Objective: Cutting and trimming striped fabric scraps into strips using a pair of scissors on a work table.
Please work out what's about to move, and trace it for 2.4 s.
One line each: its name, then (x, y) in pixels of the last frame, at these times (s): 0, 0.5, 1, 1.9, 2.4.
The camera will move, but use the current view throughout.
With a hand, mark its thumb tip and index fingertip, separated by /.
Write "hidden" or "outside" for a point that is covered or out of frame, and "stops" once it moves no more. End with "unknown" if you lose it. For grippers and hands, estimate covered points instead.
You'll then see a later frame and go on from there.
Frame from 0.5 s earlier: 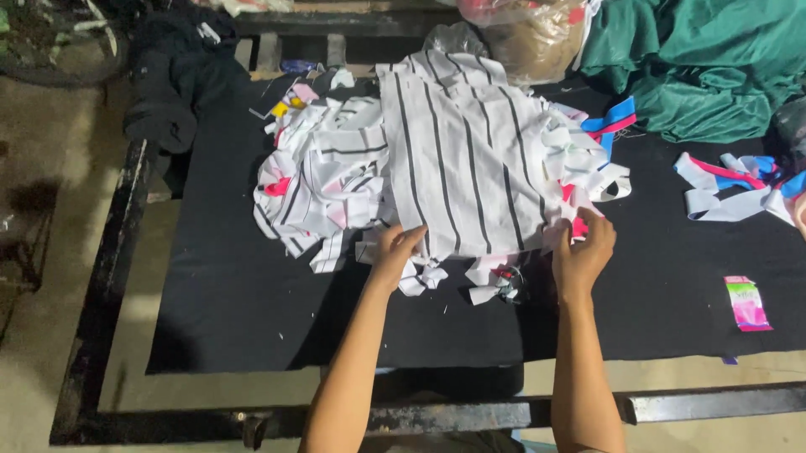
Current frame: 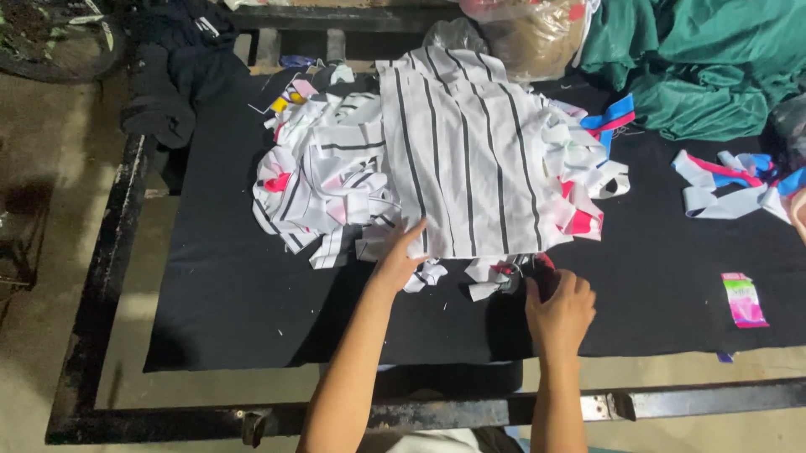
large scissors with red and black handles: (523, 269) (535, 264) (547, 266) (497, 361) (483, 362)
right hand: (530, 281)/(558, 276) (515, 274)/(541, 259) (536, 277)/(543, 268) (511, 395)/(493, 410) (494, 397)/(475, 395)

